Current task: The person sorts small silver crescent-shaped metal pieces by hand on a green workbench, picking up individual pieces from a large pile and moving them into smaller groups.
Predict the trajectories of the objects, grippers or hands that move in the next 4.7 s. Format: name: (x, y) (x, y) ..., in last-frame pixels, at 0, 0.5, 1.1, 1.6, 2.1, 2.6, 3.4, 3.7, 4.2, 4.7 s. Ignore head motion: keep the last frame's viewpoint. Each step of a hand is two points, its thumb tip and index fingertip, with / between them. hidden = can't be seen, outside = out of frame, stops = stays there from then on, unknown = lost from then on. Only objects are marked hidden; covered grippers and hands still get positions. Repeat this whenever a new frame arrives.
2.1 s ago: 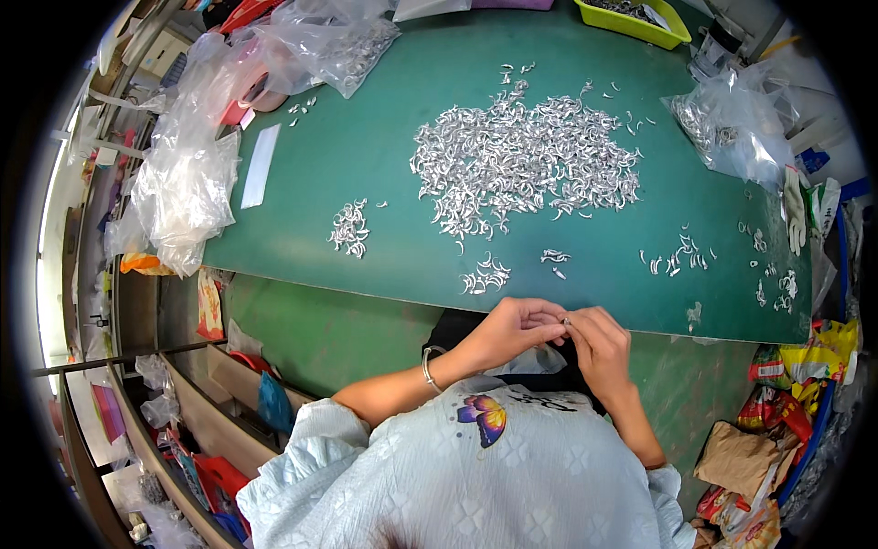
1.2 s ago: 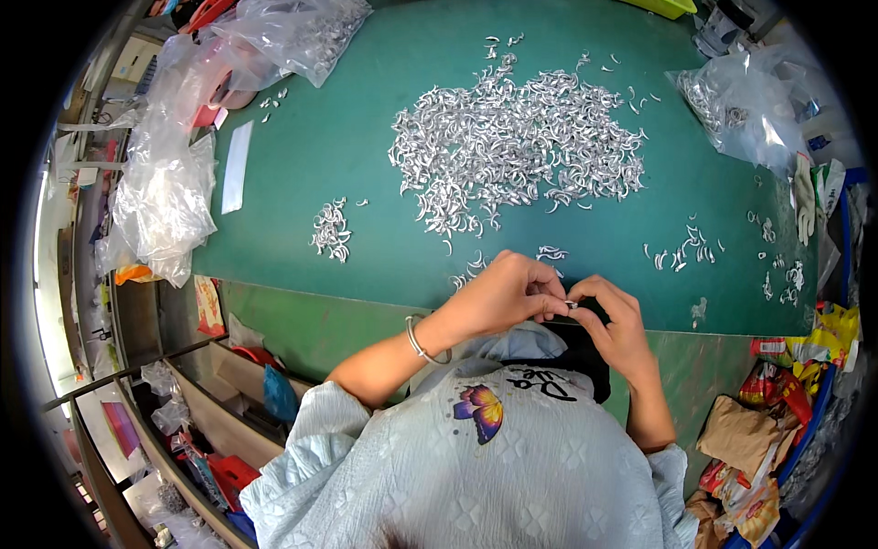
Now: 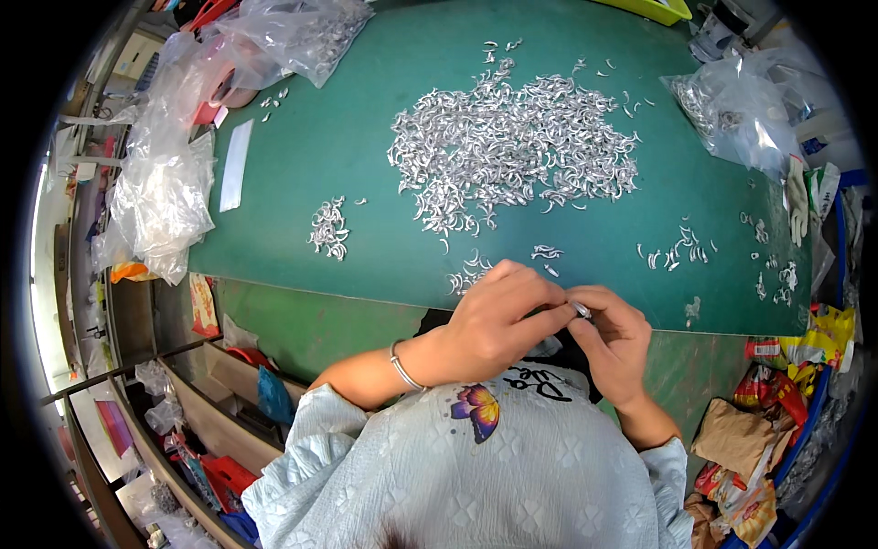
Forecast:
small silver crescent metal piece: (580, 310) (590, 313) (589, 326) (589, 314) (579, 296) (534, 277) (531, 297) hidden hidden hidden
left hand: (550, 322)/(569, 308) (569, 323)/(589, 302) (565, 335)/(582, 322) (574, 321)/(589, 305) (568, 300)/(579, 286) (528, 284)/(532, 272) (523, 303)/(524, 291) (520, 287)/(521, 269) (501, 296)/(502, 278) (527, 281)/(533, 259)
right hand: (565, 320)/(564, 301) (576, 319)/(574, 310) (573, 324)/(580, 316) (587, 313)/(589, 314) (598, 292)/(584, 311) (609, 274)/(615, 269) (526, 311)/(527, 283) (590, 280)/(587, 271) (565, 259)/(565, 244) (604, 259)/(606, 256)

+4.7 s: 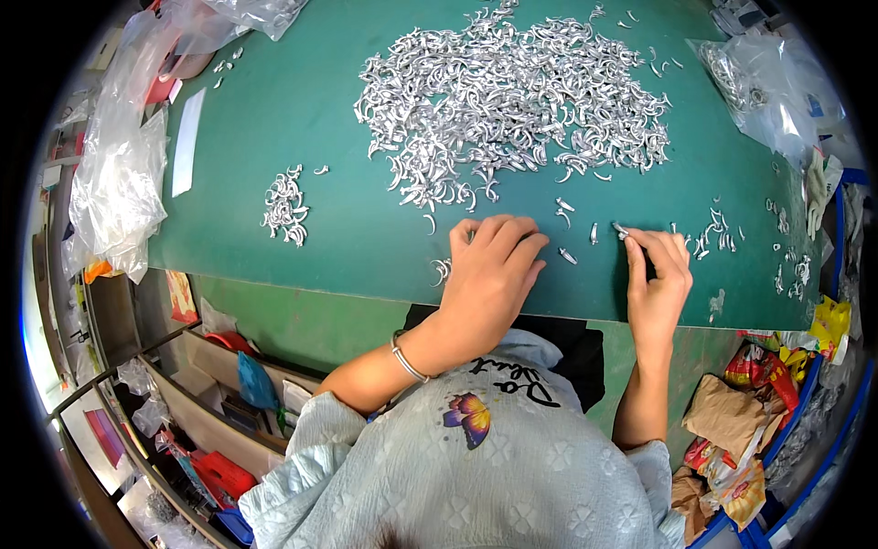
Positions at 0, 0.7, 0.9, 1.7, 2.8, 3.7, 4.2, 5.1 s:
small silver crescent metal piece: (568, 255) (569, 257) (558, 256) (532, 264) hidden hidden hidden hidden
small bunch of silver crescent pieces: (453, 266) (453, 266) (453, 266) hidden (464, 247) (480, 262) (460, 241) (443, 258)
left hand: (535, 266)/(545, 240) (553, 266)/(561, 252) (545, 267)/(549, 255) (529, 281)/(537, 252) (495, 287)/(509, 267) (500, 306)/(501, 252) (486, 277)/(494, 259) (485, 276)/(477, 243)
right hand: (628, 241)/(629, 237) (623, 226)/(634, 215) (617, 227)/(622, 220) (563, 271)/(568, 259) (570, 228)/(579, 212) (554, 256)/(548, 236) (635, 237)/(641, 235) (503, 210)/(466, 192)

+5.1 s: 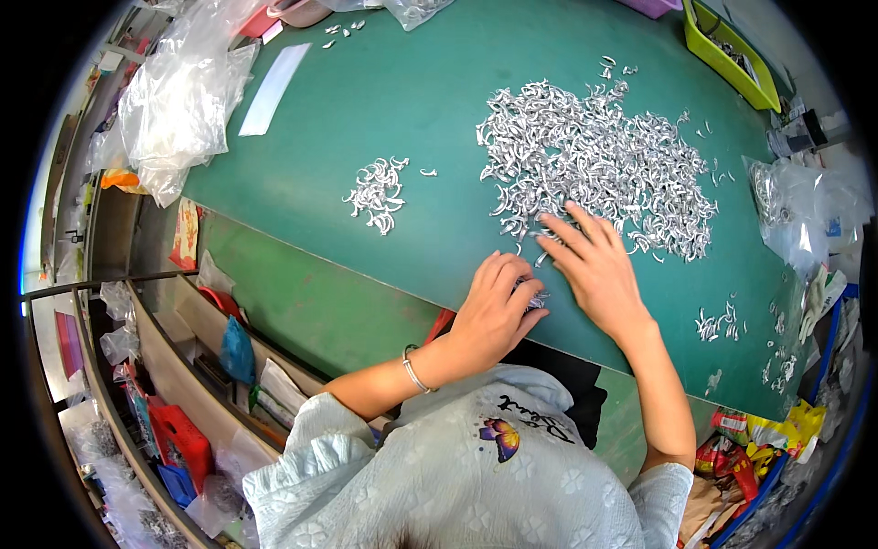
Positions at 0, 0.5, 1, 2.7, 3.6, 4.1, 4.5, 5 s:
small bunch of silver crescent pieces: (527, 290) (510, 278) (426, 224) (372, 183) stops
left hand: (537, 315)/(543, 285) (519, 299)/(523, 281) (461, 237)/(459, 218) (487, 218)/(495, 195) (490, 212)/(505, 173) (517, 190)/(517, 136) (540, 224)/(553, 180) (560, 277)/(583, 253)
right hand: (568, 263)/(545, 238) (538, 253)/(510, 232) (580, 245)/(574, 235) (634, 243)/(633, 239) (809, 191)/(802, 192) (792, 199)/(803, 184) (573, 278)/(588, 224) (615, 301)/(618, 280)

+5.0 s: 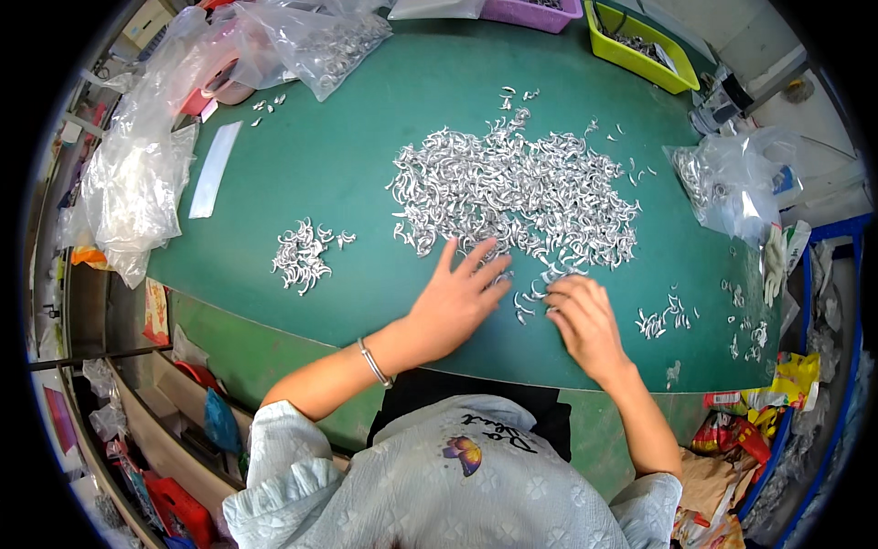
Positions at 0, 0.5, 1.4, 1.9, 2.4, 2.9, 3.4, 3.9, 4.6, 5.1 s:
left hand: (491, 309)/(507, 283) (480, 299)/(494, 275) (488, 315)/(521, 287) (505, 333)/(528, 307) (482, 324)/(501, 304) (482, 312)/(499, 288) (497, 318)/(512, 288) (500, 323)/(514, 297) (505, 335)/(526, 308) (502, 326)/(521, 309)
right hand: (549, 321)/(547, 301) (570, 279)/(591, 246) (608, 274)/(613, 258) (612, 297)/(617, 288) (591, 305)/(594, 296) (560, 306)/(567, 301) (556, 299)/(567, 294) (570, 295)/(571, 283) (578, 323)/(584, 305) (611, 270)/(616, 250)

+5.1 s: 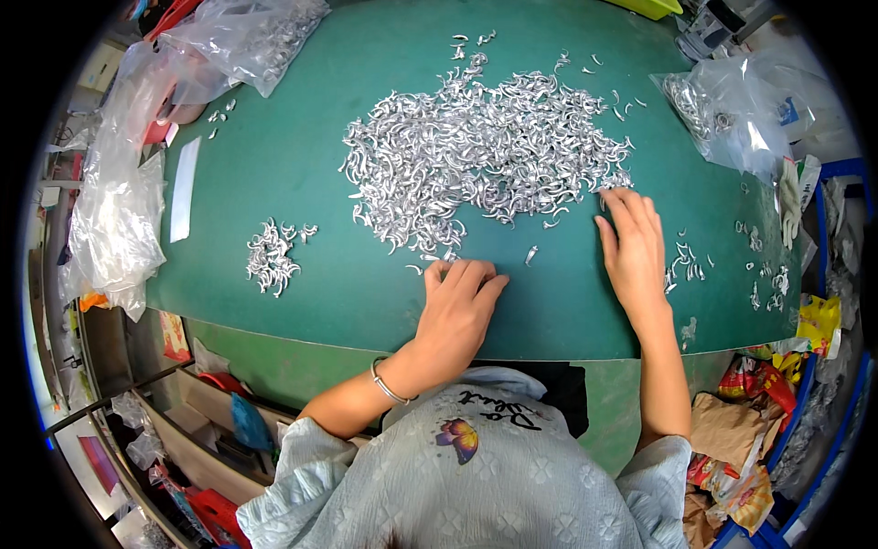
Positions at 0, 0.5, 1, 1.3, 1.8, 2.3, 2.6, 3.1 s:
small bunch of silver crescent pieces: (683, 265) (683, 265) (683, 265) (683, 265) (683, 265) (683, 292) (671, 293) (607, 378)
left hand: (488, 298)/(505, 278) (506, 302)/(520, 279) (486, 299)/(494, 285) (473, 296)/(482, 275) (580, 302)/(601, 258) (631, 321)/(657, 287) (603, 381)/(613, 382) (580, 319)/(619, 335)
right hand: (604, 221)/(607, 198) (611, 265)/(615, 251) (513, 320)/(507, 293) (584, 295)/(586, 287) (692, 258)/(698, 233) (658, 272)/(644, 244) (641, 273)/(636, 241) (591, 368)/(583, 343)

